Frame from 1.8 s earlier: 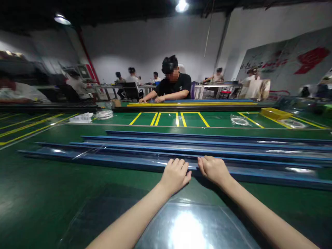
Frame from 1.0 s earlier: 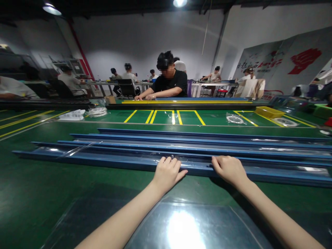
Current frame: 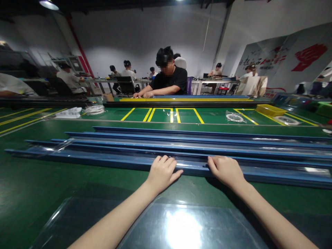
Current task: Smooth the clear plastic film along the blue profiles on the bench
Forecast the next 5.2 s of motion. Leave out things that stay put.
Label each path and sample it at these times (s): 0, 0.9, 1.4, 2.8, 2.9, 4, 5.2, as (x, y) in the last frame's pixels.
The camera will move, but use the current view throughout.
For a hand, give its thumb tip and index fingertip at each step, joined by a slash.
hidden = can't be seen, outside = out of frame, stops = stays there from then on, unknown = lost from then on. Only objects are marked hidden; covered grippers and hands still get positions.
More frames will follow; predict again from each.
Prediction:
right hand: (209, 158)/(213, 169) (208, 158)/(214, 169) (209, 157)/(214, 168) (201, 170)/(207, 172) (200, 171)/(206, 172) (202, 175)/(196, 166) (206, 169)/(213, 170)

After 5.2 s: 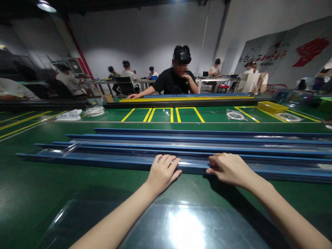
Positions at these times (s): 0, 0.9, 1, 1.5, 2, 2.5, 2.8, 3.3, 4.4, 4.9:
left hand: (181, 170)/(181, 161) (182, 170)/(176, 164) (182, 170)/(175, 165) stops
right hand: (208, 169)/(214, 169) (206, 168)/(207, 165) (204, 169)/(204, 165) (205, 169)/(201, 167) (205, 170)/(201, 168) (207, 170)/(209, 169) (206, 170)/(211, 170) (206, 170)/(209, 169) (203, 171)/(204, 166) (203, 171)/(205, 166)

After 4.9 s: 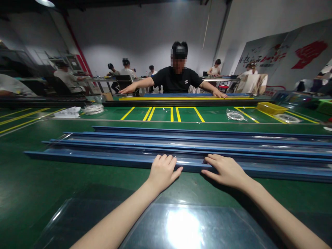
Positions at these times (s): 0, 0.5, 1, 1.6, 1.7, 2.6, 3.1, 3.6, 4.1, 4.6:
long blue channel profile with clear film: (177, 163) (177, 163) (179, 163) (181, 164) (181, 164) (185, 163) (186, 163) stops
left hand: (181, 167)/(174, 166) (182, 167)/(174, 167) (181, 167)/(174, 165) (180, 168)/(175, 164) (179, 167)/(176, 164) (181, 169)/(179, 159) (182, 168)/(176, 162) stops
right hand: (203, 171)/(205, 165) (204, 170)/(205, 165) (203, 170)/(205, 165) (192, 172)/(196, 166) (190, 169)/(194, 167) (211, 168)/(213, 170) (213, 168)/(214, 166) (200, 168)/(201, 168) stops

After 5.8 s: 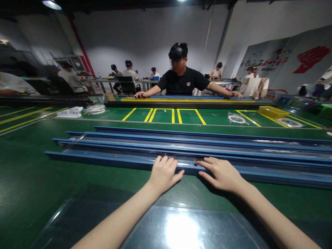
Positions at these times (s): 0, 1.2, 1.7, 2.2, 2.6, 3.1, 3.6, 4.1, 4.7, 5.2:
long blue channel profile with clear film: (189, 166) (189, 166) (189, 166) (189, 166) (189, 166) (189, 166) (198, 165) (204, 166) stops
right hand: (201, 172)/(196, 163) (200, 172)/(196, 163) (200, 172)/(195, 163) (201, 172)/(195, 164) (200, 172)/(195, 163) (202, 172)/(207, 170) (216, 172)/(218, 169) (230, 173)/(230, 171) (203, 172)/(204, 168) (203, 172)/(204, 169)

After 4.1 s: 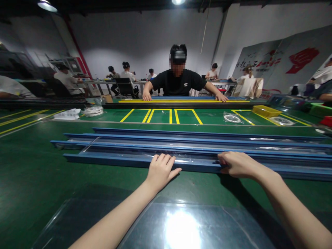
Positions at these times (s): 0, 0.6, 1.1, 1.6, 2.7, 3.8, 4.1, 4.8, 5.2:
left hand: (181, 169)/(175, 160) (180, 167)/(174, 161) (179, 167)/(175, 162) (179, 166)/(172, 166) (179, 166)/(171, 166) (179, 165)/(171, 164) (178, 165)/(171, 165) (178, 165)/(172, 165) (178, 166)/(175, 162)
right hand: (225, 170)/(225, 168) (200, 169)/(200, 166) (199, 170)/(201, 166) (200, 170)/(201, 166) (199, 170)/(200, 166) (200, 169)/(206, 166) (199, 168)/(205, 167) (199, 169)/(199, 166) (198, 169)/(199, 166)

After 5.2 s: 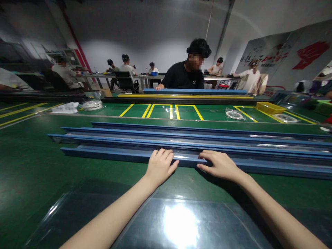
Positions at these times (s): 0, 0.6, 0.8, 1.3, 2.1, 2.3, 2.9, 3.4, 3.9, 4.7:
long blue channel profile with clear film: (200, 160) (200, 160) (200, 160) (202, 160) (212, 161) stops
right hand: (198, 165)/(199, 162) (198, 165)/(199, 161) (199, 165)/(199, 161) (207, 163)/(210, 164) (208, 167)/(209, 166) (199, 165)/(202, 164) (195, 164)/(200, 164) stops

